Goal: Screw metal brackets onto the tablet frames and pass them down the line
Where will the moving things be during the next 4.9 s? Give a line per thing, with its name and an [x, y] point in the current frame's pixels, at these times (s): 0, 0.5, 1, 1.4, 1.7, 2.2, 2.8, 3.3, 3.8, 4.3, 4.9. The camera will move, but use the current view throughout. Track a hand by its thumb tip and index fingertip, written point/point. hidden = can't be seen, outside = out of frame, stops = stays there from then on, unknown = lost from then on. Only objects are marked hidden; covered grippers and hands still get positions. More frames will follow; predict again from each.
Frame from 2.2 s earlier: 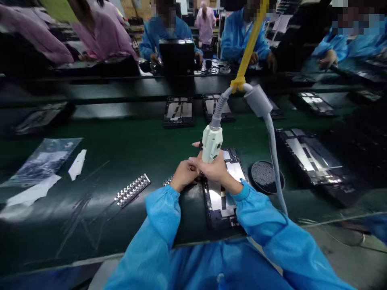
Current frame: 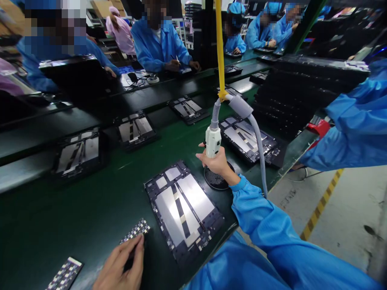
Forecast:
white electric screwdriver: [213, 142] [139, 166] [134, 174] [139, 177] [139, 178] [225, 215] [167, 200] [169, 213] [163, 193] [226, 139] [219, 142]
black tablet frame with silver panels: [183, 209] [183, 209] [183, 209] [183, 209] [189, 210] [167, 209] outside outside stops
black tablet frame with silver panels: [135, 129] [135, 129] [135, 129] [135, 129] [135, 129] [135, 129] [135, 129] [80, 139] [83, 167] [176, 206] [184, 206]
short strip of metal brackets: [134, 234] [124, 244] [128, 243] [102, 252] stops
left hand: [141, 246]/[141, 239] [145, 235]/[152, 227] [112, 259]/[124, 245] [170, 256]/[176, 239] [210, 258]/[202, 234] [175, 253]/[173, 232] outside [101, 167]/[98, 158] [76, 189]/[74, 171] [199, 253]/[199, 231] [158, 238]/[163, 225]
right hand: [196, 154]/[199, 147] [113, 202]/[118, 184] [110, 208]/[118, 191] [119, 206]/[123, 194] [118, 204]/[122, 189] [221, 261]/[203, 242] [145, 243]/[145, 224] [141, 244]/[144, 235] [150, 218]/[146, 198] [205, 152]/[209, 147] [201, 155]/[203, 149]

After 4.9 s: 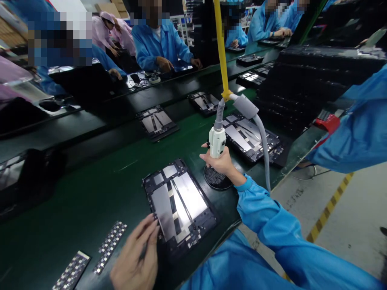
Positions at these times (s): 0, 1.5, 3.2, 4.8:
white electric screwdriver: [217, 142] [126, 181] [210, 146] [135, 176]
short strip of metal brackets: [110, 246] [110, 246] hidden [119, 244]
left hand: [155, 237]/[161, 224] [149, 204]/[147, 203] unknown
right hand: [198, 155]/[201, 149] [106, 212]/[114, 207] [192, 161]/[196, 156] [114, 207]/[118, 194]

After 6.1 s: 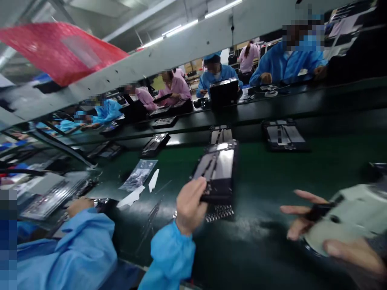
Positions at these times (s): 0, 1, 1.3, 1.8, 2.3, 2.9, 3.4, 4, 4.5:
white electric screwdriver: [348, 219] [303, 227] [313, 221] [303, 216] outside outside outside outside outside
black tablet frame with silver panels: [216, 169] [186, 137] stops
black tablet frame with silver panels: [221, 135] [221, 135] [206, 137] [212, 149] [236, 185] [250, 201] [258, 196] [278, 221] [291, 236]
left hand: [200, 197]/[207, 183] [194, 154]/[195, 147] [209, 151]/[210, 145] [222, 161]/[230, 150] [258, 243]/[292, 244] [260, 254]/[245, 201] [302, 281]/[289, 228] outside [255, 209]/[250, 208]
right hand: [333, 238]/[297, 195] [297, 246]/[266, 211] [312, 237]/[274, 216] [314, 254]/[285, 224] [368, 208]/[361, 193] [367, 193]/[371, 185] [360, 194]/[366, 191] [357, 194]/[368, 192] [330, 192]/[337, 177]

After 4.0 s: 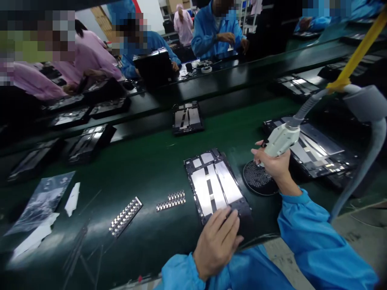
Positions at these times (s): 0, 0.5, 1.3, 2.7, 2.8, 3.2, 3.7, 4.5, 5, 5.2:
white electric screwdriver: [281, 140] [265, 140] [205, 153] [196, 160] [198, 160] [199, 166] [291, 142] [264, 144] [248, 144] [238, 143]
black tablet frame with silver panels: [215, 187] [221, 197] stops
short strip of metal brackets: [171, 201] [171, 201] [171, 201] [171, 201] [171, 201] [173, 197] [172, 201] [178, 197] [170, 201] [162, 190]
left hand: [237, 236]/[241, 222] [189, 188]/[188, 187] [190, 180]/[192, 181] [197, 185]/[196, 179] [198, 185]/[197, 180] [164, 191]/[165, 186] [171, 199]/[168, 196] [185, 209]/[185, 204] [185, 200]/[188, 199] [169, 192]/[171, 189]
right hand: [251, 149]/[256, 145] [226, 156]/[231, 142] [177, 173]/[180, 159] [176, 180]/[181, 174] [177, 179]/[181, 170] [178, 181]/[180, 175] [252, 153]/[257, 149] [238, 153]/[240, 148] unknown

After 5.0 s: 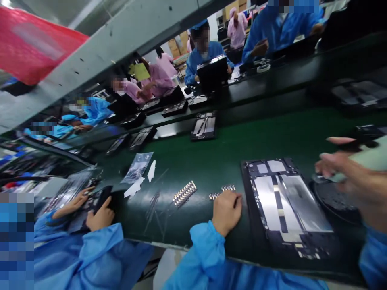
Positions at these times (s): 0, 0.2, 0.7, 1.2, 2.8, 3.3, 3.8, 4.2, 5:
white electric screwdriver: [352, 149] [341, 146] [265, 151] [265, 151] [262, 169] [262, 159] outside outside outside
black tablet frame with silver panels: [204, 126] [204, 126] [204, 126] [204, 126] hidden hidden hidden [288, 197] [282, 203]
short strip of metal brackets: [222, 192] [217, 180] [213, 178] [215, 176] hidden hidden [209, 184] stops
left hand: [239, 195]/[242, 196] [223, 183]/[225, 182] [220, 180]/[220, 177] [215, 182]/[220, 179] unknown

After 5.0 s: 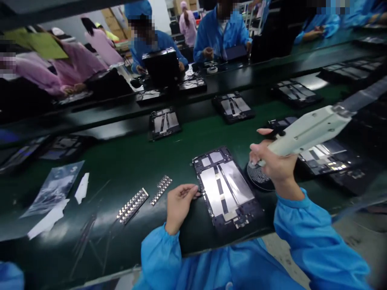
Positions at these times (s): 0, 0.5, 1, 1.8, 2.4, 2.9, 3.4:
white electric screwdriver: [308, 131] [214, 148] [203, 150] [191, 164] [280, 133] [273, 134] [213, 136]
short strip of metal brackets: [161, 190] [161, 190] [161, 190] [162, 185] [170, 183] [177, 181] [167, 191]
left hand: [198, 186]/[197, 187] [203, 179]/[200, 183] [201, 182]/[199, 175] [165, 184]/[157, 184] [166, 181]/[162, 182] [189, 186]/[187, 183] [192, 179]/[194, 174]
right hand: [254, 144]/[264, 132] [186, 169]/[189, 157] [181, 169]/[183, 156] [178, 175]/[182, 170] [254, 140]/[258, 136] [250, 141]/[254, 142] [192, 155]/[195, 148]

